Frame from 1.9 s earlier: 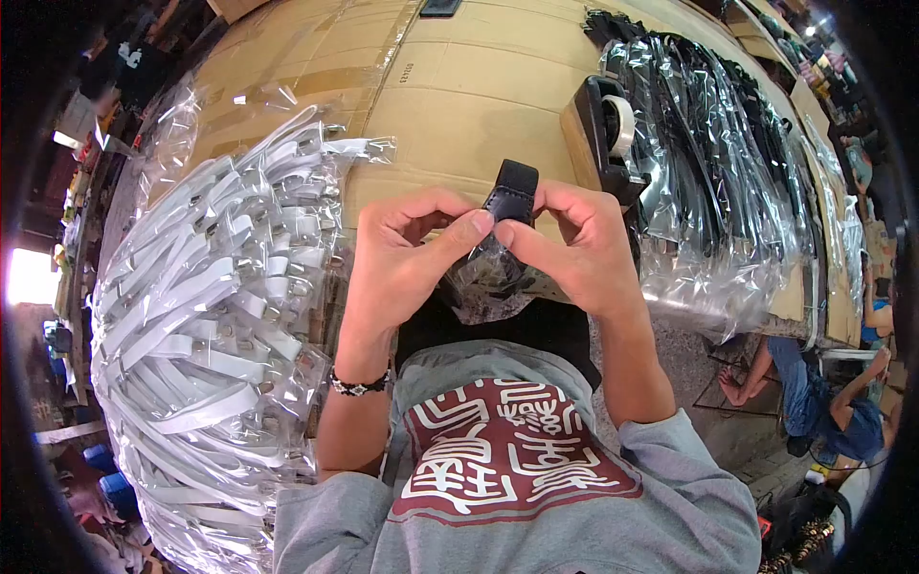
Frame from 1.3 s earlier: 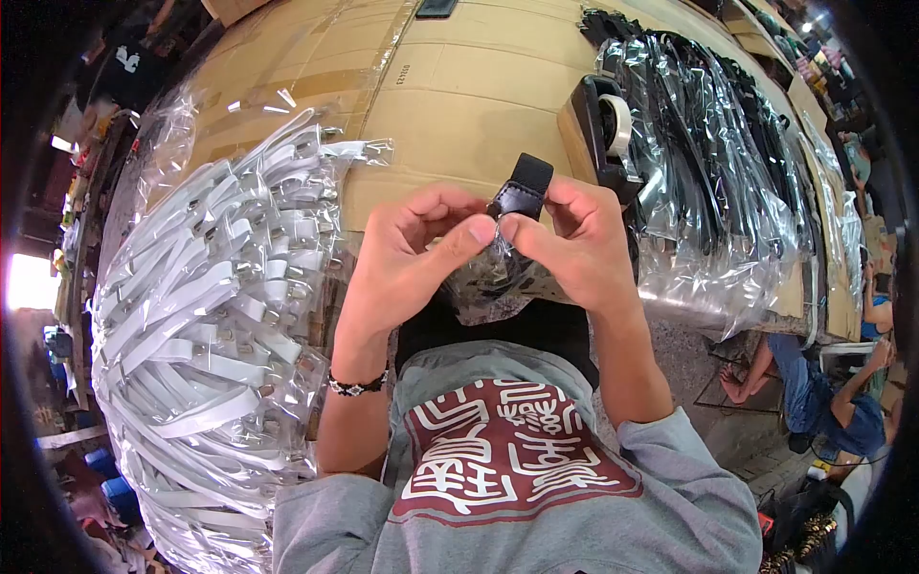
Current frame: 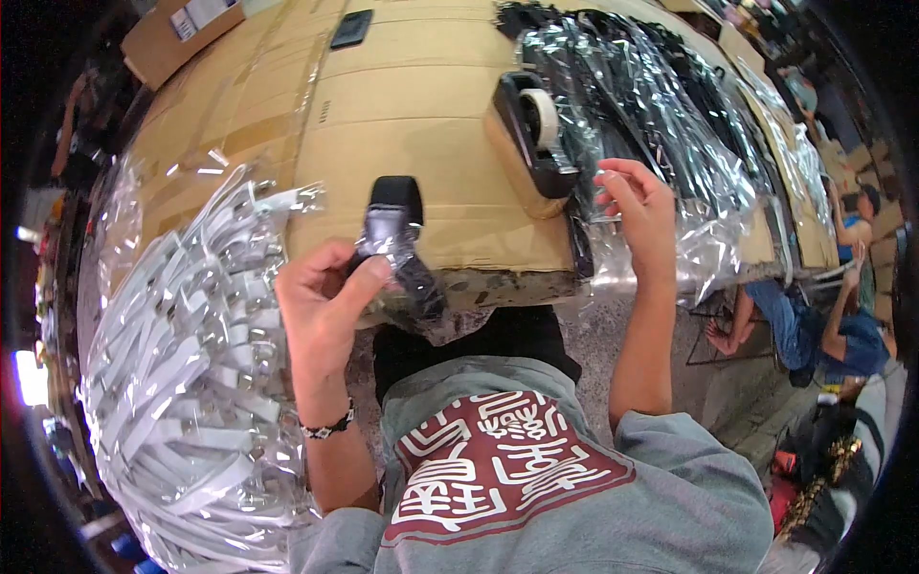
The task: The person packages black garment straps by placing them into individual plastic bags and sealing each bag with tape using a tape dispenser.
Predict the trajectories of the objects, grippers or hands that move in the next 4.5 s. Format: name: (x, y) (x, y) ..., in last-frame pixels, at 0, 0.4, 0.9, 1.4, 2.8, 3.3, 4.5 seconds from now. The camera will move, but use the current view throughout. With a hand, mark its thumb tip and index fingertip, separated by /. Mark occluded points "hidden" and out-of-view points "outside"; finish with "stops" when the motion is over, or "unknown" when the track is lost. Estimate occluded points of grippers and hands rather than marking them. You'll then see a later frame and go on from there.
black strap in clear plastic bag: (396, 258) (386, 260) (398, 267) (398, 265) (445, 257) (451, 268) (455, 281)
piece of clear tape: hidden hidden (565, 150) (566, 159) (558, 182) (452, 248) (450, 247)
left hand: (384, 263)/(381, 262) (374, 271)/(372, 269) (391, 280)/(384, 276) (387, 277)/(383, 273) (433, 258)/(433, 260) (450, 263)/(451, 261) (457, 261)/(458, 258)
right hand: (607, 175)/(600, 168) (586, 158)/(588, 153) (573, 144)/(570, 146) (577, 171)/(573, 172) (577, 196)/(569, 176) (469, 242)/(475, 227) (468, 240)/(475, 232)

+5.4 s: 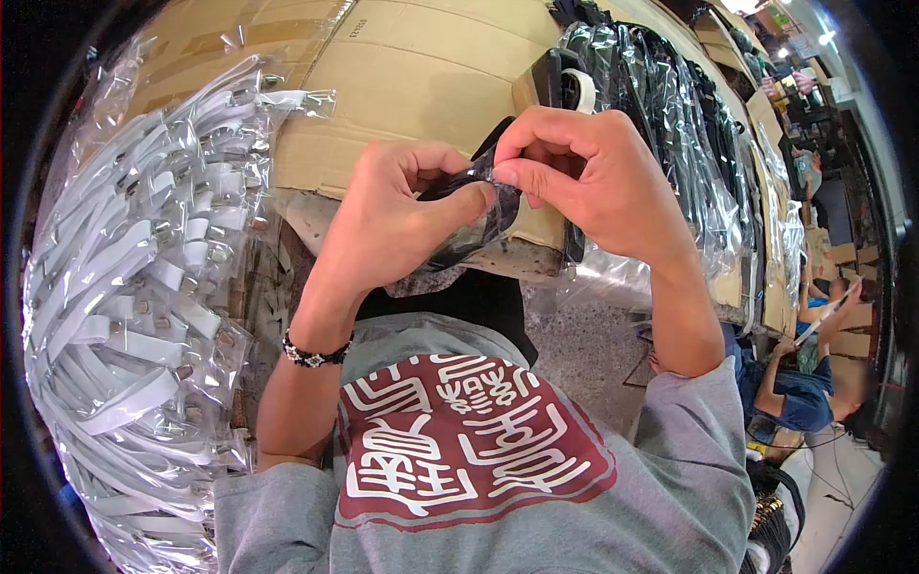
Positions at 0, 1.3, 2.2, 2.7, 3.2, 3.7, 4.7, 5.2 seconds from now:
black strap in clear plastic bag: (477, 212) (478, 203) (468, 184) (458, 170) (467, 174) (477, 180) stops
piece of clear tape: (485, 174) (483, 167) (459, 170) hidden hidden hidden hidden hidden
left hand: (486, 192)/(484, 193) (479, 194)/(477, 189) (474, 191)/(470, 184) (452, 175)/(452, 172) (457, 180)/(455, 174) (460, 187)/(457, 178) (464, 166)/(458, 162) (470, 167)/(465, 166)
right hand: (507, 172)/(514, 165) (500, 161)/(522, 125) (478, 162)/(506, 88) (508, 147)/(506, 141) (485, 164)/(485, 170) (492, 169)/(493, 175) (487, 183)/(491, 181) (487, 183)/(494, 176)

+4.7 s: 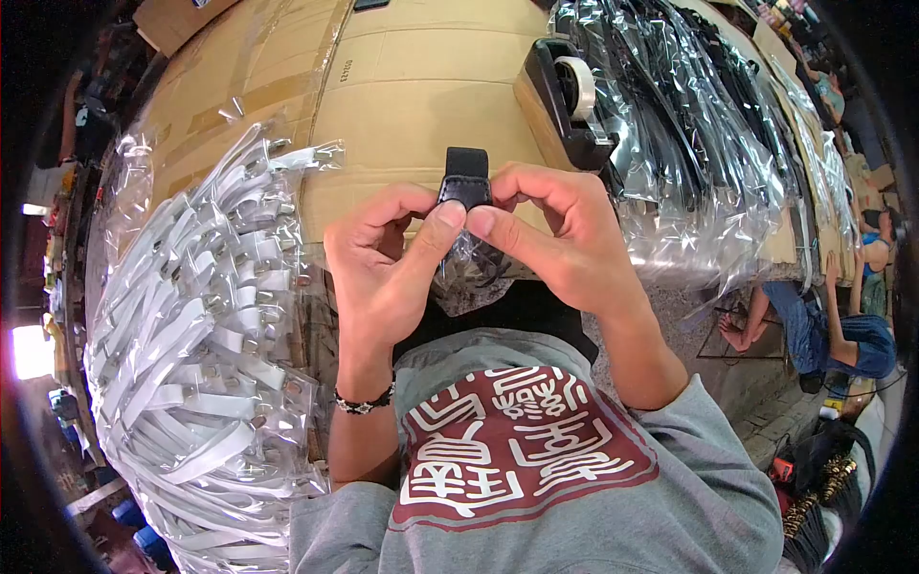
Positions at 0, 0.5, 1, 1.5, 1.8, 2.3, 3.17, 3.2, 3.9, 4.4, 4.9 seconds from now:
black strap in clear plastic bag: (467, 227) (472, 222) (469, 225) (469, 228) (472, 229) (466, 228) (464, 226) (463, 226) (462, 217) (468, 205) (415, 43)
left hand: (456, 210)/(452, 206) (461, 211)/(458, 208) (457, 217)/(456, 207) (456, 212)/(455, 208) (454, 211)/(461, 211) (446, 204)/(452, 208) (448, 205)/(449, 207) (447, 204)/(448, 208) (439, 189)/(441, 199) (429, 172)/(435, 182) (321, 14)/(380, 39)
right hand: (481, 224)/(488, 216) (482, 222)/(491, 209) (480, 220)/(485, 212) (480, 215)/(484, 212) (481, 211)/(487, 211) (483, 213)/(485, 211) (472, 206)/(487, 205) (471, 207)/(485, 205) (475, 208)/(482, 200) (520, 119)/(468, 122) unknown

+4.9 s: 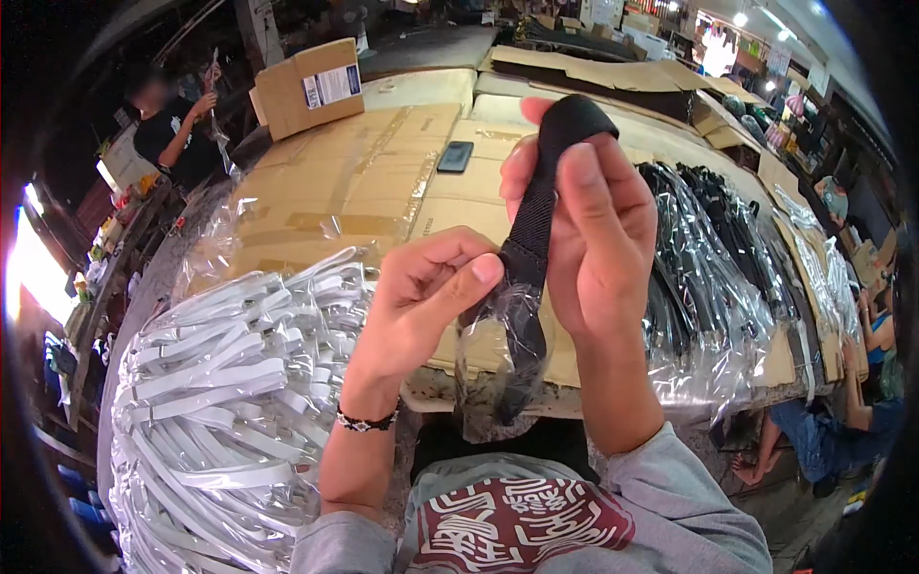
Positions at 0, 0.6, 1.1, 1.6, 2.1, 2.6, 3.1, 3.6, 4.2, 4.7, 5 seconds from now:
black strap in clear plastic bag: (520, 287) (487, 300) (480, 325) (494, 326) (491, 337) (496, 347) stops
left hand: (491, 259)/(501, 266) (462, 323)/(492, 293) (459, 322)/(467, 304) (474, 336)/(486, 296) (476, 326)/(483, 312) (486, 333)/(492, 320) (486, 332)/(491, 320) (481, 347)/(492, 318) (488, 339)/(493, 316) (486, 335)/(491, 318) (485, 337)/(486, 330)
right hand: (570, 154)/(537, 108) (487, 125)/(520, 165) (496, 221)/(507, 255) (509, 315)/(521, 311) (506, 330)/(513, 325) (507, 328)/(517, 327) (505, 337)/(515, 334) (514, 345)/(512, 338) (499, 351)/(506, 337) (507, 340)/(511, 330) (512, 336)/(515, 331)

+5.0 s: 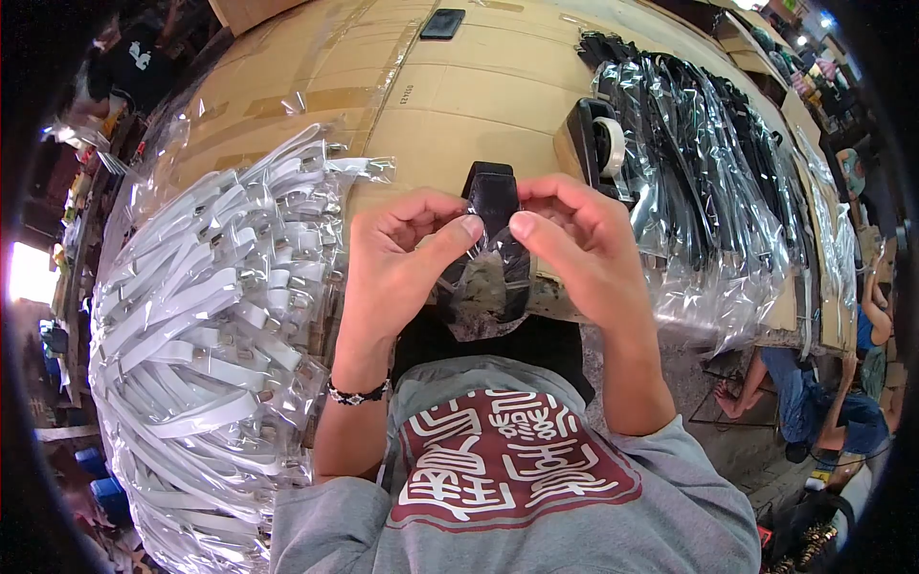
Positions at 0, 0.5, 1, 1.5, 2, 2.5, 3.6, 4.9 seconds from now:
black strap in clear plastic bag: (490, 241) (498, 242) (495, 241) (491, 244) (492, 250) (496, 242) (515, 230) (527, 230)
left hand: (472, 224)/(474, 214) (486, 225)/(484, 216) (484, 224)/(482, 215) (475, 217)/(479, 221) (487, 220)/(479, 233) (484, 203)/(488, 205) (496, 218)/(493, 209) (508, 228)/(504, 214)

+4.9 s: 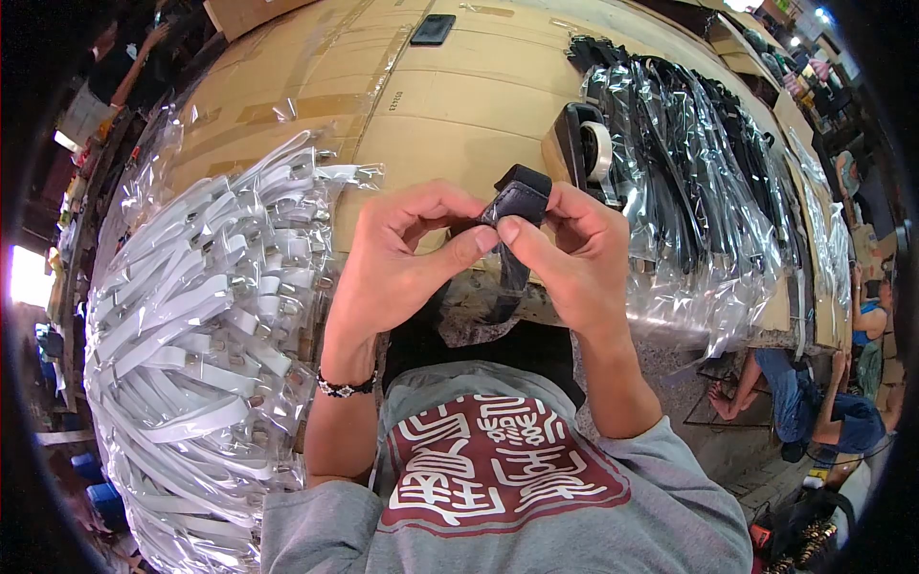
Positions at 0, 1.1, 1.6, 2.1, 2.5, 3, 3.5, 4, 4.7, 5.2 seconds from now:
black strap in clear plastic bag: (507, 237) (502, 246) (499, 251) (503, 248) (500, 250) (498, 251) (513, 234) (520, 237) (501, 235) (485, 236)
left hand: (488, 235)/(484, 221) (488, 239)/(489, 219) (491, 253)/(484, 241) (492, 243)/(489, 229) (490, 252)/(485, 236) (490, 266)/(477, 242) (501, 234)/(496, 224) (515, 246)/(510, 233) (495, 235)/(493, 232) (475, 236)/(472, 231)
right hand: (506, 227)/(514, 229) (538, 222)/(527, 217) (512, 247)/(531, 246) (514, 243)/(530, 246) (505, 243)/(529, 255) (499, 238)/(489, 227) (519, 218)/(516, 210) (525, 223)/(524, 223) (516, 226)/(525, 230) (536, 216)/(527, 221)

